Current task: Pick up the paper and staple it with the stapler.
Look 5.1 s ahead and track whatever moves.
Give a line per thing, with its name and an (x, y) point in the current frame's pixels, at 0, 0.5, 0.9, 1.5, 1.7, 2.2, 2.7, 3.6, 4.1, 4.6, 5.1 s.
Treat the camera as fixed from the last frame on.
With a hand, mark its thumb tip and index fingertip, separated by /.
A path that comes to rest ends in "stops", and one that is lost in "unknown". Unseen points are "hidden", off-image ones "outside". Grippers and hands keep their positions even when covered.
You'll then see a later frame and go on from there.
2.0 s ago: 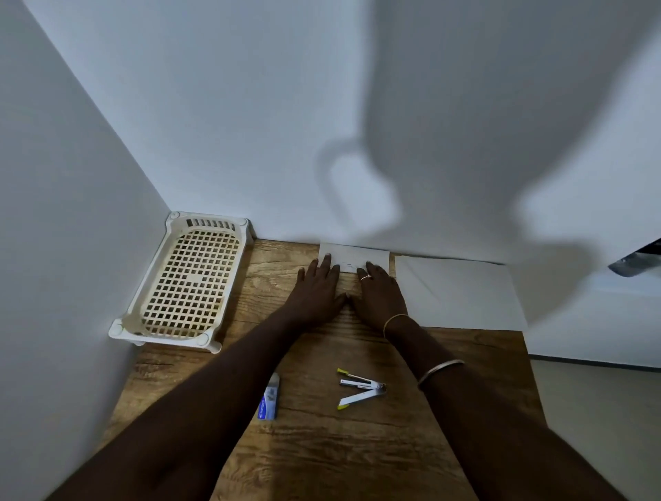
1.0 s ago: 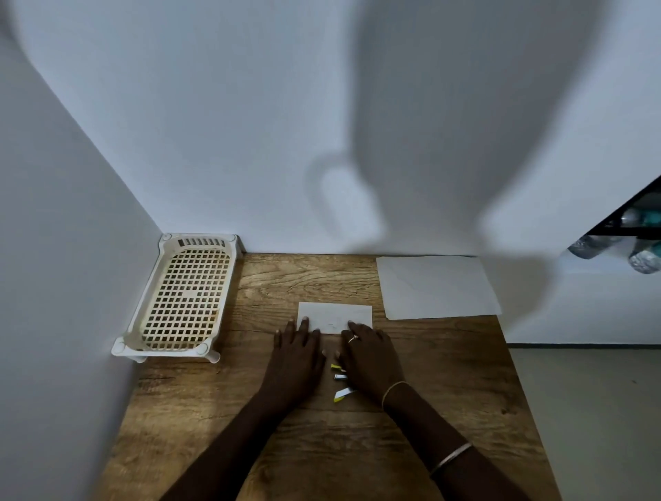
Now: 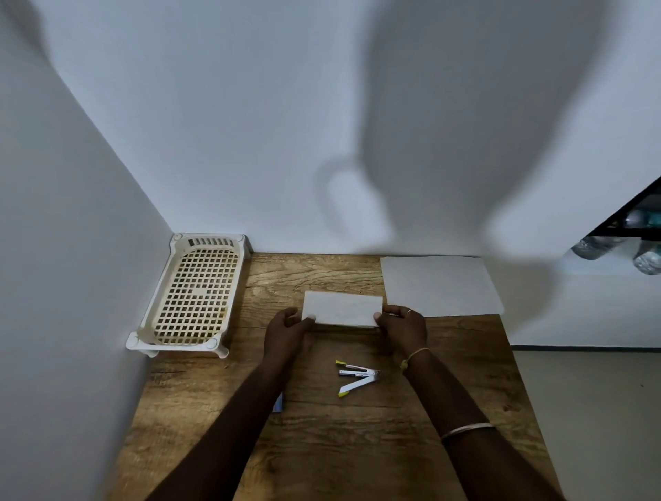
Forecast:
small folded white paper: (343, 309) (333, 287) (311, 286) (303, 274) (312, 268) (314, 255) (320, 259) (326, 273) (326, 282) (330, 284) (334, 293)
white and yellow stapler: (356, 376) (356, 376) (354, 377) (340, 339) (338, 327) (342, 317) (345, 318) (346, 321) (347, 328) (350, 333) (354, 340)
left hand: (313, 318)/(296, 310) (334, 300)/(334, 301) (313, 299)/(315, 305) (307, 288)/(305, 292) (314, 281)/(311, 284) (313, 270)/(308, 274) (318, 274)/(314, 268) (326, 286)/(320, 281) (325, 294)/(317, 278) (347, 303)/(339, 297) (352, 310)/(339, 290)
right hand: (376, 317)/(383, 310) (382, 296)/(386, 288) (352, 397)/(352, 354) (335, 351)/(333, 338) (333, 326)/(324, 310) (341, 312)/(331, 297) (342, 314)/(335, 294) (344, 312)/(334, 303) (344, 318)/(335, 314) (341, 321)/(340, 317) (345, 326)/(342, 330)

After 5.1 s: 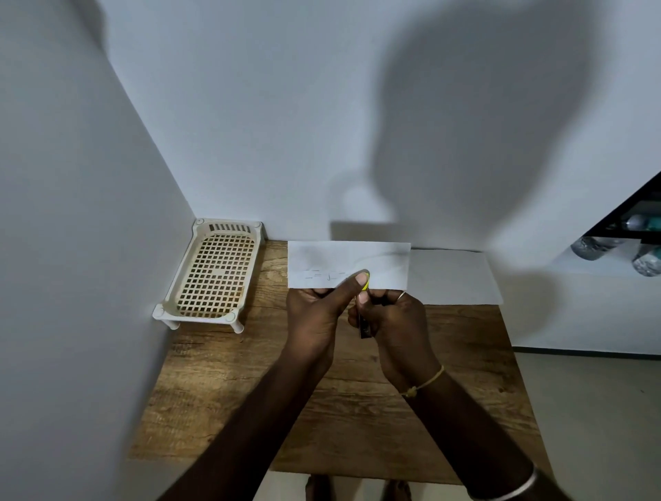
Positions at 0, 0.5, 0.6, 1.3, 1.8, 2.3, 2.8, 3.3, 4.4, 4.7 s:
small folded white paper: (348, 264) (338, 260) (336, 261) (333, 264) (333, 281) (333, 286) (342, 277) (354, 255) (353, 285) (352, 287)
white and yellow stapler: (365, 304) (361, 295) (361, 296) (373, 308) (373, 352) (374, 355) (379, 352) stops
left hand: (363, 278)/(352, 263) (340, 271)/(334, 260) (338, 269)/(334, 262) (335, 272)/(329, 265) (333, 288)/(327, 284) (336, 292)/(328, 286) (344, 284)/(333, 277) (323, 258)/(324, 268) (332, 296)/(320, 284) (355, 324)/(346, 300)
right hand: (356, 295)/(354, 298) (354, 297)/(351, 287) (350, 302)/(351, 288) (367, 315)/(371, 300) (378, 360)/(371, 343) (377, 360)/(374, 336) (389, 279)/(386, 279) (396, 261)/(398, 259) (383, 296)/(387, 294) (359, 318)/(362, 297)

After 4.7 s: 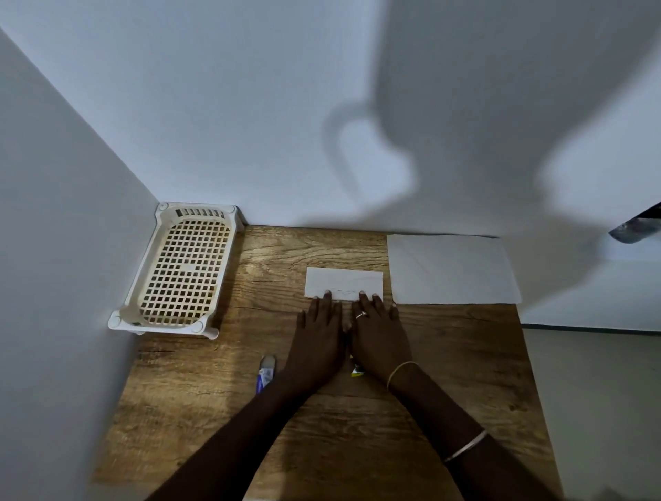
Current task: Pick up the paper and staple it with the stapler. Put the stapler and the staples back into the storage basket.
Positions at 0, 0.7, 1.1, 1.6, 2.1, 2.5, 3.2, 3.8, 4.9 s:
small folded white paper: (344, 284) (340, 240) stops
small blue staple box: (265, 377) (265, 377) (265, 377) (265, 377) (250, 395) (247, 396) stops
left hand: (345, 330)/(336, 300) (339, 280)/(330, 257) (332, 276)/(330, 251) (260, 324)/(270, 304) (257, 377)/(256, 361) (260, 378)/(259, 359) stops
right hand: (350, 323)/(355, 297) (350, 267)/(353, 251) (347, 264)/(350, 246) (298, 325)/(293, 306) (280, 365)/(275, 363) (282, 367)/(272, 361) (277, 364)/(267, 360) (271, 367)/(269, 366) (260, 383)/(267, 372)

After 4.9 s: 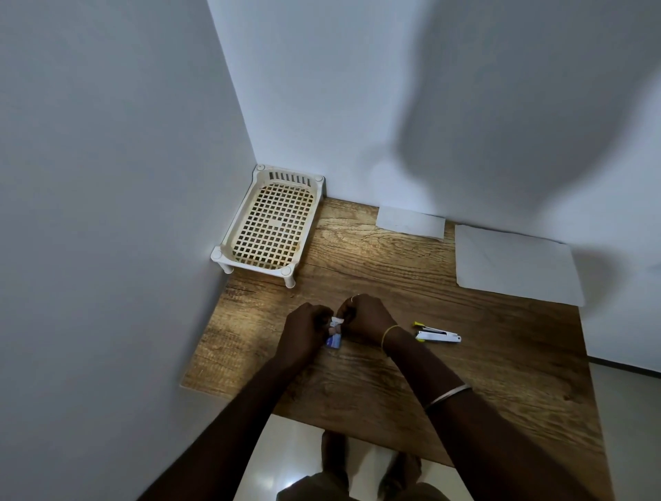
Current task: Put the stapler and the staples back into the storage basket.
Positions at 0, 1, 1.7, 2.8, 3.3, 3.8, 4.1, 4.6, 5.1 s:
white and yellow stapler: (437, 335) (437, 335) (421, 334) (344, 253) (272, 188) (278, 187) (276, 181) (281, 188) (281, 188)
small blue staple box: (335, 335) (336, 334) (436, 331) (359, 250) (281, 180) (283, 180) (277, 191) (273, 223) (273, 220)
left hand: (336, 328)/(332, 311) (334, 325)/(332, 311) (414, 342)/(420, 312) (338, 263)/(342, 235) (266, 207)/(265, 179) (259, 222)/(259, 196) (256, 219)/(259, 198) (250, 223)/(259, 218) (263, 227)/(266, 212)
right hand: (333, 330)/(339, 322) (328, 345)/(335, 326) (427, 340)/(431, 320) (354, 264)/(362, 257) (285, 194)/(284, 180) (292, 189)/(289, 180) (285, 197)/(274, 183) (287, 227)/(270, 215) (295, 210)/(287, 200)

